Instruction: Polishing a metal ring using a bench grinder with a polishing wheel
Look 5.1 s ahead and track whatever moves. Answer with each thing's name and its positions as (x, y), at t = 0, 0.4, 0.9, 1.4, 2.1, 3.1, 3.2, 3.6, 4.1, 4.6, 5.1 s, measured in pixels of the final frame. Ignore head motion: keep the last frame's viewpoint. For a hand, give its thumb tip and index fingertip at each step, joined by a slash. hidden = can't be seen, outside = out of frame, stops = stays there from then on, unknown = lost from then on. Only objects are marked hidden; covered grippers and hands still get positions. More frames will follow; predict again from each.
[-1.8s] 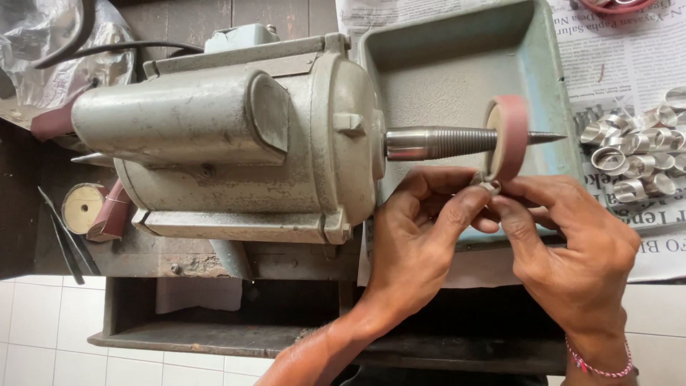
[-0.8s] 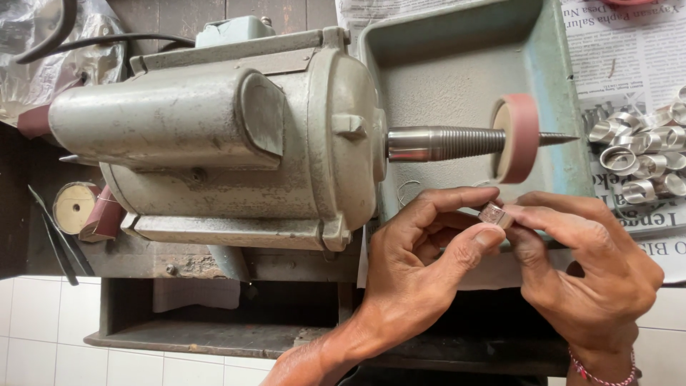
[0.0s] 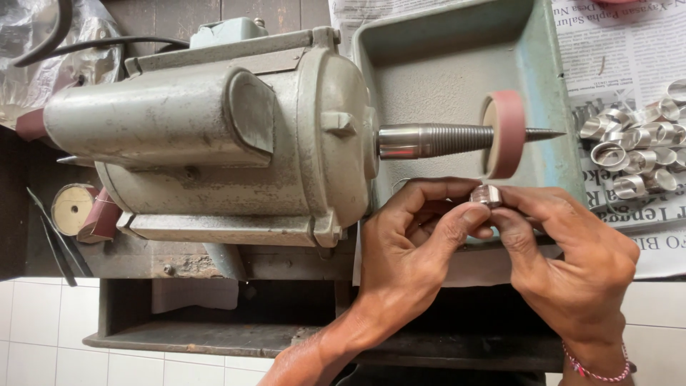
silver metal ring: (487, 196) (482, 185) (481, 180) (478, 173) (487, 197) (479, 189) (479, 189) (476, 181) (474, 177) (473, 173) (477, 195)
left hand: (477, 208)/(477, 192) (475, 194)/(474, 179) (476, 186)/(472, 174) (476, 179)/(471, 167) (476, 214)/(473, 183) (474, 202)/(471, 177) (475, 203)/(472, 177) (470, 193)/(471, 171) (468, 188)/(469, 168) (470, 183)/(469, 172) (475, 212)/(466, 183)
right hand: (506, 201)/(495, 195) (502, 194)/(500, 188) (501, 187)/(501, 183) (498, 183)/(494, 178) (509, 202)/(508, 199) (503, 197)/(491, 196) (503, 197)/(493, 196) (498, 194)/(491, 191) (492, 190)/(488, 188) (490, 188)/(490, 188) (495, 209)/(489, 198)

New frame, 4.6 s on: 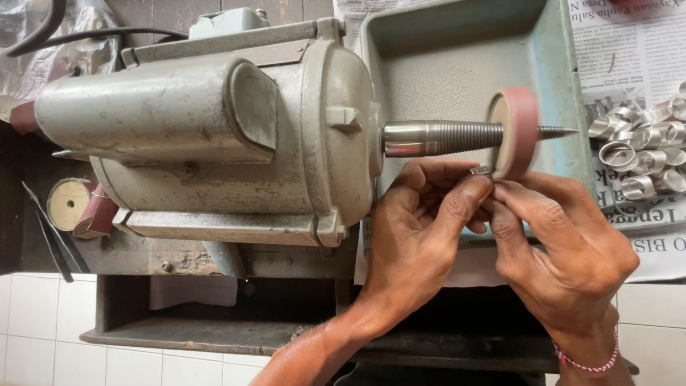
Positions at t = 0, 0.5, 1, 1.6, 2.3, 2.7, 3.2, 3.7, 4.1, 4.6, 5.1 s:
silver metal ring: (480, 173) (484, 195) (484, 188) (484, 181) (487, 194) (492, 207) (489, 205) (486, 193) (486, 190) (484, 187) (482, 182)
left hand: (478, 183)/(476, 172) (483, 212)/(473, 182) (483, 206)/(477, 180) (483, 196)/(476, 178) (478, 208)/(469, 185) (492, 223)/(477, 198) (487, 221)/(479, 189) (484, 211)/(472, 181) (483, 207)/(471, 179) (480, 202)/(467, 174) (480, 196)/(467, 169)
right hand: (497, 188)/(497, 188) (503, 209)/(496, 198) (499, 200)/(496, 195) (499, 192)/(497, 189) (504, 201)/(499, 196) (503, 213)/(505, 199) (499, 205)/(498, 199) (495, 199)/(495, 192) (498, 195)/(499, 190) (503, 191)/(499, 187) (504, 192)/(498, 185)

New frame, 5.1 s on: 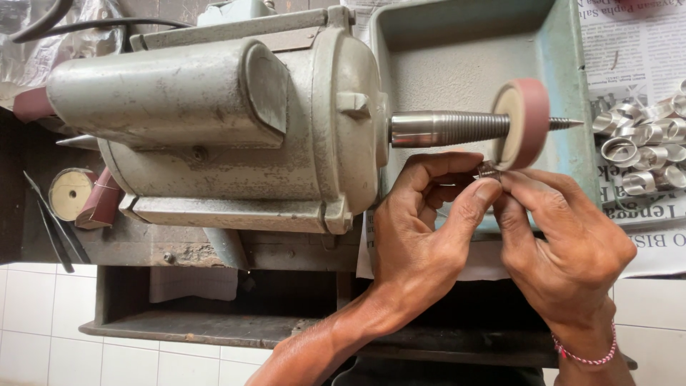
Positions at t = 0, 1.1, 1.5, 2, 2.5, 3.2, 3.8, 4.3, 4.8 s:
silver metal ring: (488, 173) (489, 172) (498, 196) (488, 194) (498, 193) (493, 175) (491, 167) (485, 177) (490, 184)
left hand: (487, 185)/(473, 159) (486, 186)/(478, 163) (506, 219)/(487, 179) (491, 214)/(480, 180) (492, 205)/(484, 182) (480, 181)/(478, 164) (484, 171)/(475, 156) (482, 187)/(478, 159) (490, 200)/(485, 174)
right hand: (510, 183)/(503, 176) (505, 192)/(503, 184) (505, 199)/(502, 200) (517, 200)/(503, 200) (520, 192)/(533, 191) (511, 181)/(514, 176) (512, 173)/(511, 173) (505, 183)/(506, 179) (510, 190)/(511, 188)

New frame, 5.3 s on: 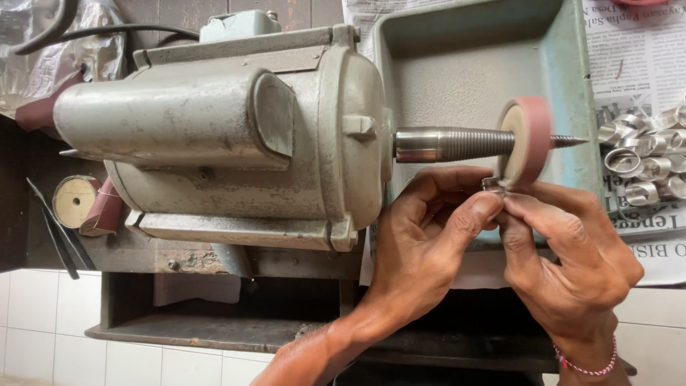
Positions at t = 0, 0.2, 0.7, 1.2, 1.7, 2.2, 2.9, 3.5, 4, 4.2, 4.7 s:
silver metal ring: (493, 186) (494, 184) (489, 181) (493, 195) (495, 200) (493, 192) (491, 185) (490, 181) (495, 198) stops
left hand: (489, 200)/(489, 177) (491, 198)/(491, 178) (488, 191)/(489, 180) (492, 208)/(487, 184) (494, 215)/(486, 187) (494, 208)/(483, 183) (493, 201)/(486, 179) (491, 196)/(484, 179) (493, 214)/(484, 184) (495, 215)/(485, 185) (488, 213)/(479, 188)

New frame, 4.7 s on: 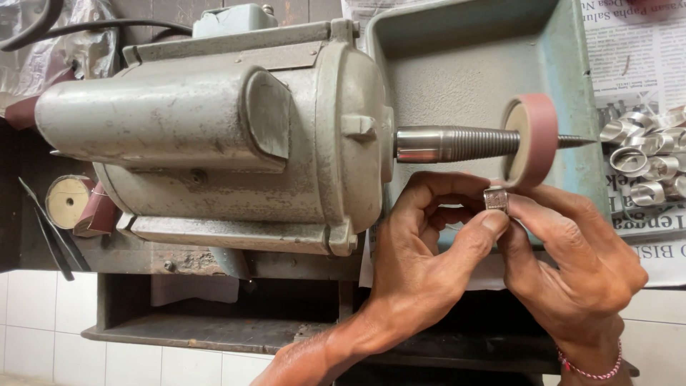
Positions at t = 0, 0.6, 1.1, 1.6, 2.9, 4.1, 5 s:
silver metal ring: (495, 199) (498, 191) (495, 187) (494, 183) (506, 213) (509, 200) (501, 186)
left hand: (492, 215)/(482, 189) (496, 210)/(483, 181) (498, 204)/(484, 183) (497, 200)/(486, 181) (514, 233)/(498, 194) (497, 213)/(499, 191) (490, 192)/(491, 177)
right hand: (514, 202)/(505, 201) (522, 195)/(511, 196) (517, 193)/(512, 195) (517, 194)/(512, 194) (518, 212)/(508, 210) (528, 207)/(537, 191) (518, 196)/(527, 182)

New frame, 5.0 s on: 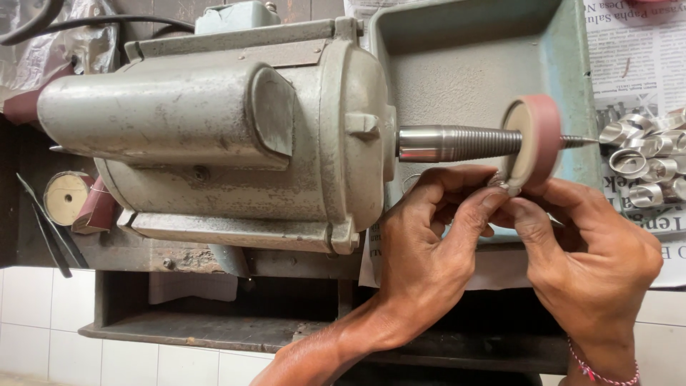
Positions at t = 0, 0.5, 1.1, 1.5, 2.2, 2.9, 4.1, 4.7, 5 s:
silver metal ring: (503, 186) (501, 181) (504, 191) (506, 190) (501, 185) (506, 189) (510, 214) (504, 190) (503, 184)
left hand: (493, 191)/(493, 176) (492, 185)/(493, 173) (493, 195)/(493, 179) (495, 195)/(494, 179) (492, 187)/(492, 177) (497, 194)/(493, 179) (500, 230)/(498, 203) (496, 196)/(496, 183) (498, 191)/(494, 177)
right hand: (519, 196)/(528, 182) (519, 196)/(527, 183) (520, 201)/(530, 189) (521, 197)/(532, 187) (517, 195)/(526, 183) (523, 197)/(531, 187) (533, 205)/(535, 205) (518, 199)/(530, 187) (518, 192)/(527, 183)

